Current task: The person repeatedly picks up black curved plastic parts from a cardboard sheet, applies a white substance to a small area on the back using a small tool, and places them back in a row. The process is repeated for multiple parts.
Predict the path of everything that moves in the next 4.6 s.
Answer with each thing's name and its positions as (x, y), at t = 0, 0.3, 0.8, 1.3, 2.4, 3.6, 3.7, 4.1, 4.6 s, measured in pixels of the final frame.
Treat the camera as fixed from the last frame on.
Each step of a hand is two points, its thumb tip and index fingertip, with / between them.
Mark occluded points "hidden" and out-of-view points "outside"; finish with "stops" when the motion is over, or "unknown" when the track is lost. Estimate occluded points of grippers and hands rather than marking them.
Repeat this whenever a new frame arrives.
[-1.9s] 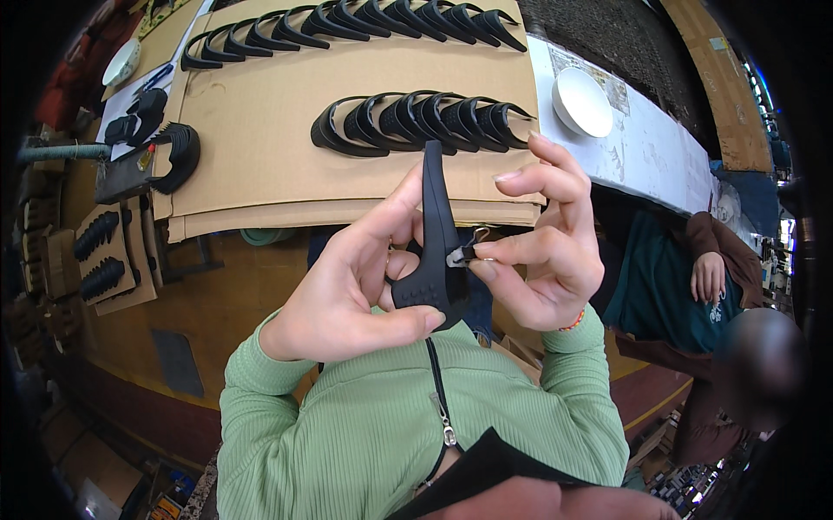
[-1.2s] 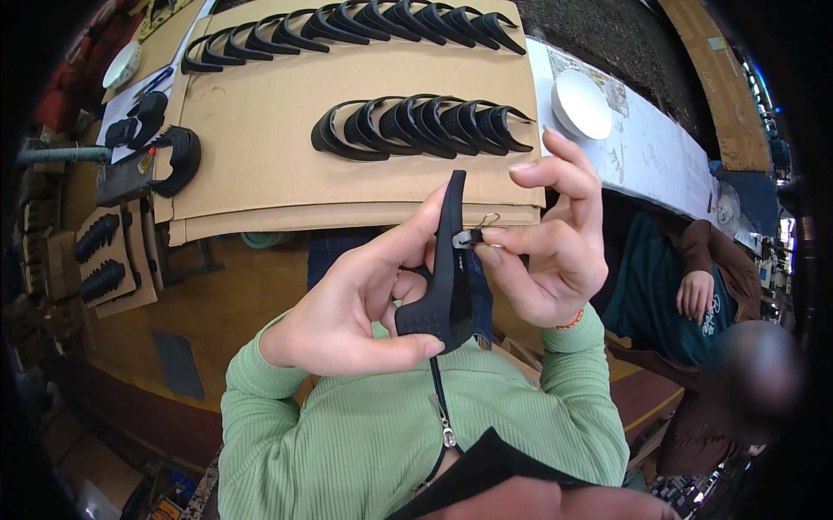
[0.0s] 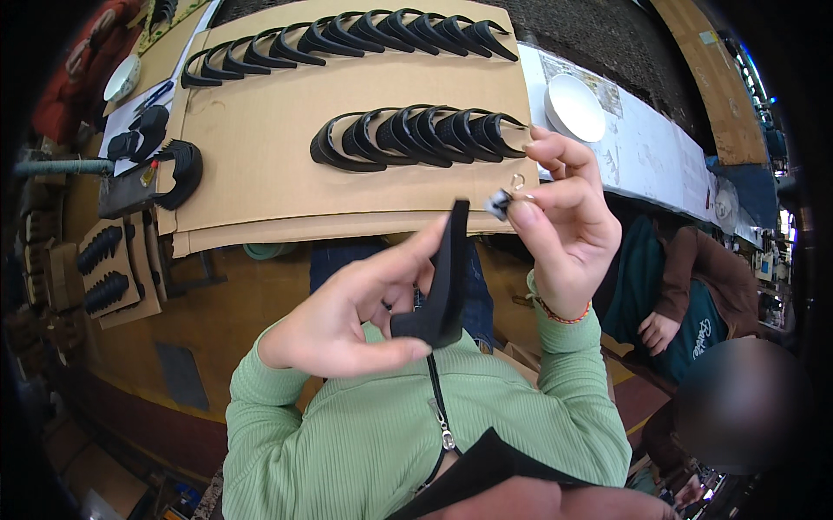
binder clip with white sponge tip: (501, 203) (465, 289) (513, 166) (471, 242) (459, 241) (455, 267) (454, 270) (454, 283) (452, 296)
black curved plastic part: (441, 299) (429, 259) (445, 289) (430, 231) (424, 237) (420, 223) (420, 221) (419, 213) (418, 207)
left hand: (418, 349)/(439, 219) (418, 319)/(423, 192) (422, 337)/(455, 233) (417, 249)/(444, 233) (429, 268)/(443, 261) (419, 245)/(442, 247) (418, 243)/(443, 244) (418, 238)/(445, 239) (415, 236)/(439, 235)
right hand: (501, 226)/(516, 209) (477, 291)/(483, 277) (528, 179)/(531, 166) (488, 252)/(495, 233) (478, 247)/(484, 230) (475, 272)/(484, 254) (475, 274)/(484, 256) (477, 288)/(482, 270) (475, 304)/(481, 287)

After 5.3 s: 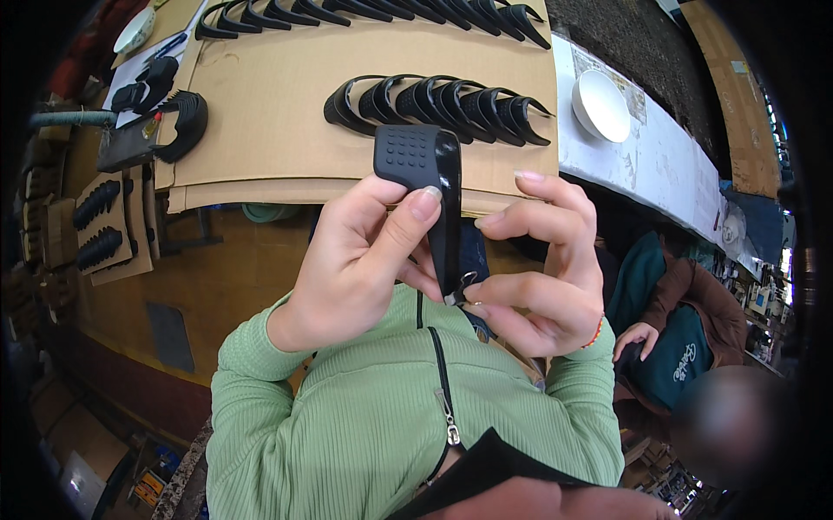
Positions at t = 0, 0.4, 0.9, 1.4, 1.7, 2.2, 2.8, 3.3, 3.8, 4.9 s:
binder clip with white sponge tip: (459, 294) (528, 189) (425, 321) (473, 263) (477, 252) (509, 221) (619, 112) (594, 113) (606, 109) (467, 277)
black curved plastic part: (427, 169) (445, 189) (401, 146) (278, 87) (301, 107) (310, 118) stops
black curved plastic part: hidden hidden hidden hidden hidden hidden (189, 120) (120, 104) (231, 124) (434, 241)
left hand: (424, 192)/(442, 204) (419, 213)/(453, 205) (363, 171)/(403, 181) (271, 110)/(283, 91) (280, 113)/(306, 112) (285, 117)/(295, 114) (184, 110)/(171, 95) (110, 128)/(89, 118) (212, 157)/(204, 91) (437, 283)/(439, 144)
right hand: (483, 307)/(482, 297) (518, 211)/(538, 193) (438, 326)/(445, 327) (478, 272)/(486, 258) (482, 261)/(489, 246) (510, 231)/(522, 216) (623, 114)/(628, 114) (596, 116)/(600, 113) (611, 110)/(612, 107) (482, 288)/(488, 273)

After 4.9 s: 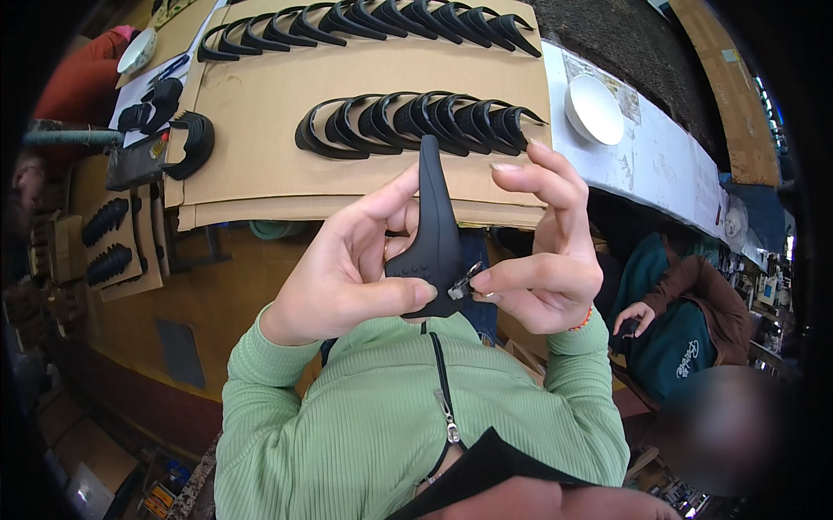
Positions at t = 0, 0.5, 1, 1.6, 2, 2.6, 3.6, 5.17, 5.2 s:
binder clip with white sponge tip: (462, 286) (460, 288) (460, 283) (465, 266) (469, 251) (473, 235) (506, 186) (473, 223) (472, 225)
black curved plastic part: (431, 253) (431, 253) (434, 259) (438, 259) (439, 270) (443, 287) (447, 306) (429, 228) (430, 230)
left hand: (434, 293)/(432, 161) (437, 297)/(428, 156) (439, 306)/(432, 156) (441, 306)/(436, 155) (439, 311)/(441, 160) (433, 336)/(450, 184) (423, 349)/(457, 208) (434, 274)/(457, 237) (434, 276)/(458, 238)
right hand: (478, 296)/(481, 281) (472, 297)/(478, 286) (476, 289)/(482, 280) (482, 273)/(490, 267) (482, 262)/(495, 254) (484, 245)/(501, 238) (517, 201)/(535, 187) (489, 234)/(499, 218) (488, 234)/(498, 218)

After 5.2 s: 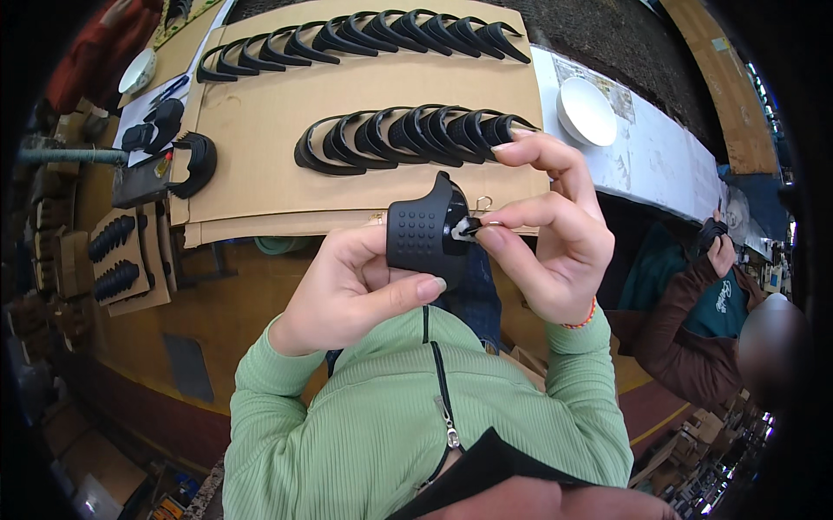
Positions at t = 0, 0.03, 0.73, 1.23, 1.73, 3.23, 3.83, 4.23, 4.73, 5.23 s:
binder clip with white sponge tip: (467, 226) (466, 228) (455, 233) (454, 243) (451, 253) (451, 307) (475, 185) (412, 330) (451, 266) (461, 244)
black curved plastic part: (424, 234) (425, 237) (422, 231) (422, 223) (417, 216) (401, 199) (419, 204) (368, 172) (249, 144) (273, 158)
left hand: (431, 278)/(453, 241) (431, 280)/(454, 242) (425, 265)/(446, 240) (421, 255)/(443, 247) (417, 243)/(440, 236) (408, 217)/(427, 217) (390, 231)/(428, 217) (347, 203)/(380, 195) (249, 154)/(260, 140) (261, 159)/(275, 154)
right hand: (483, 237)/(491, 219) (483, 237)/(490, 220) (476, 241)/(483, 223) (477, 250)/(484, 232) (475, 262)/(481, 243) (476, 317)/(475, 307) (482, 204)/(498, 184) (441, 326)/(430, 325) (463, 271)/(463, 257) (473, 249)/(476, 233)

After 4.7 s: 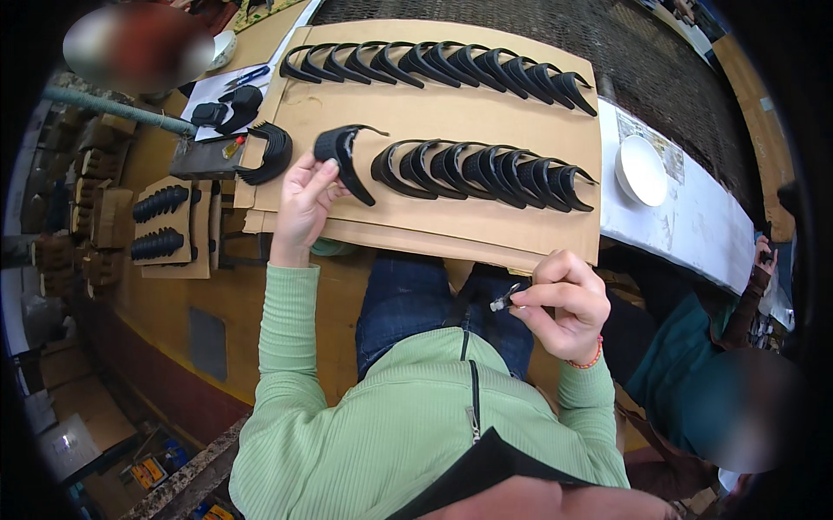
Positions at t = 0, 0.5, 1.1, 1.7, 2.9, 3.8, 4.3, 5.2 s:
binder clip with white sponge tip: (504, 302) (515, 283) (651, 179) (636, 178) (527, 327) (514, 328) (516, 323) (521, 300)
black curved plastic part: (338, 153) (352, 169) stops
black curved plastic part: hidden hidden (271, 153) (215, 129) (496, 293) (496, 297) (498, 298) (496, 306)
left hand: (329, 160)/(340, 147) (335, 165)/(348, 162) (265, 138)/(255, 125) (210, 137)/(187, 120) (492, 328)/(513, 217) (493, 334)/(512, 212) (494, 337)/(510, 211) (490, 342)/(510, 215)
right hand: (512, 307)/(516, 296) (524, 289)/(531, 276) (656, 190)/(658, 189) (640, 180)/(640, 180) (533, 336)/(545, 323) (522, 336)/(533, 330) (526, 332)/(538, 327) (533, 309)/(542, 307)

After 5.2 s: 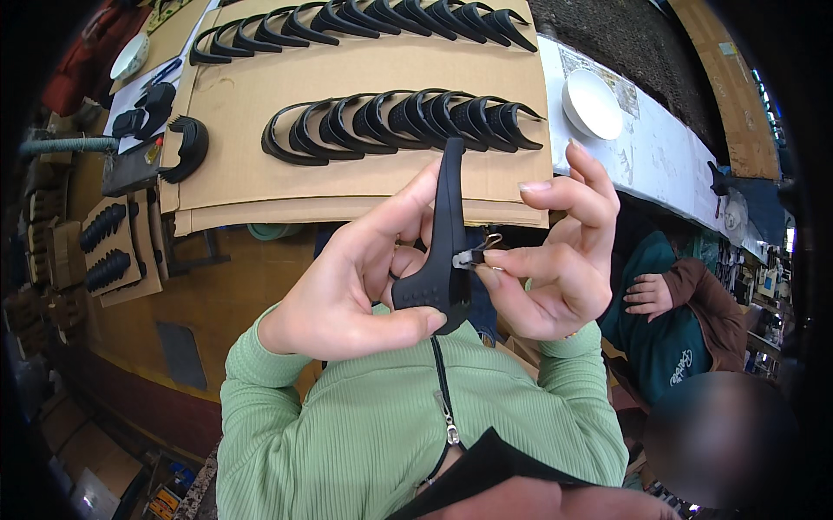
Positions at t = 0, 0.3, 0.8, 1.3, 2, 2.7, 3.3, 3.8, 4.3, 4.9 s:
binder clip with white sponge tip: (470, 257) (472, 247) (477, 232) (492, 210) (476, 302) (557, 219) (475, 219) (468, 222) (463, 230) (460, 245)
black curved plastic part: (440, 269) (440, 278) (441, 293) (448, 304) (441, 256) (439, 235) (438, 219) (435, 217) (435, 212) (433, 207)
left hand: (439, 313)/(442, 160) (437, 320)/(449, 167) (432, 339)/(455, 184) (425, 351)/(460, 200) (425, 308)/(442, 176) (421, 270)/(444, 224) (439, 268)/(458, 230) (437, 259)/(456, 244) (431, 247)/(452, 248) (427, 236)/(451, 232)
right hand: (487, 265)/(497, 262) (487, 255)/(498, 253) (488, 238)/(504, 240) (501, 223)/(519, 220) (493, 303)/(502, 298) (557, 225)/(573, 212) (495, 230)/(505, 213) (492, 232)/(501, 214) (489, 240)/(496, 222) (487, 257)/(497, 237)

